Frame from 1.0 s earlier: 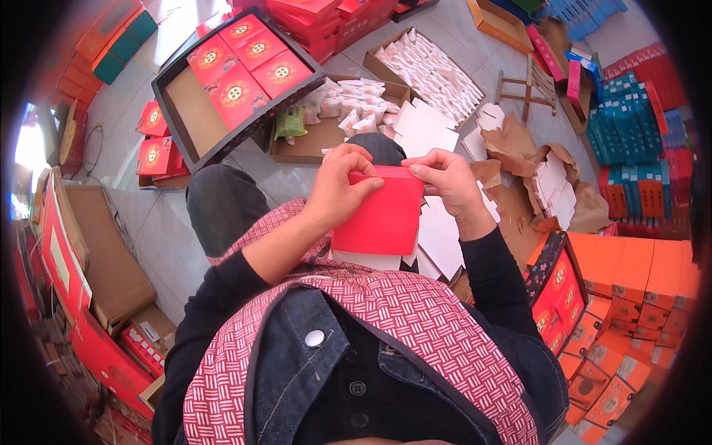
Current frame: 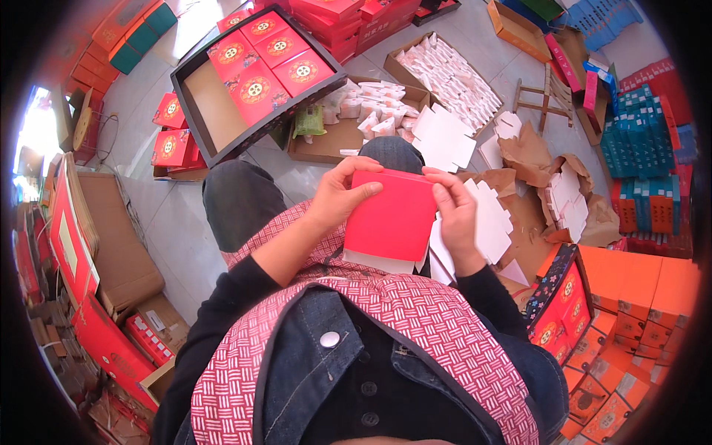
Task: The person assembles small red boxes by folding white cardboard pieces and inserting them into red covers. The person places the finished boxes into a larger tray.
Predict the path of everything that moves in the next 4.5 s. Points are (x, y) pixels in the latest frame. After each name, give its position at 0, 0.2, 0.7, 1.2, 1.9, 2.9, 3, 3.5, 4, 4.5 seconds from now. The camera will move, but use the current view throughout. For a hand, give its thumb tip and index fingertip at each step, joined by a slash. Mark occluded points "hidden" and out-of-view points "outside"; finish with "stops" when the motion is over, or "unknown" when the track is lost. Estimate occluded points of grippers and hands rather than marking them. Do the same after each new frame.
small red cardboard box: (389, 219) (380, 216) (275, 97) (273, 66) (300, 70) (349, 226) (351, 228) (346, 225) (349, 228) (350, 229)
left hand: (380, 189)/(378, 168) (375, 188)/(371, 170) (260, 84)/(255, 87) (239, 58)/(248, 63) (254, 95)/(286, 77) (317, 185)/(333, 180) (319, 188)/(334, 185) (303, 181)/(316, 169) (344, 209)/(332, 195) (341, 204)/(330, 186)
right hand: (433, 189)/(428, 180) (420, 185)/(415, 177) (392, 117)/(396, 119) (392, 136)/(394, 132) (430, 36)/outside (398, 193)/(391, 190) (414, 172)/(404, 177) (363, 195)/(346, 177) stops

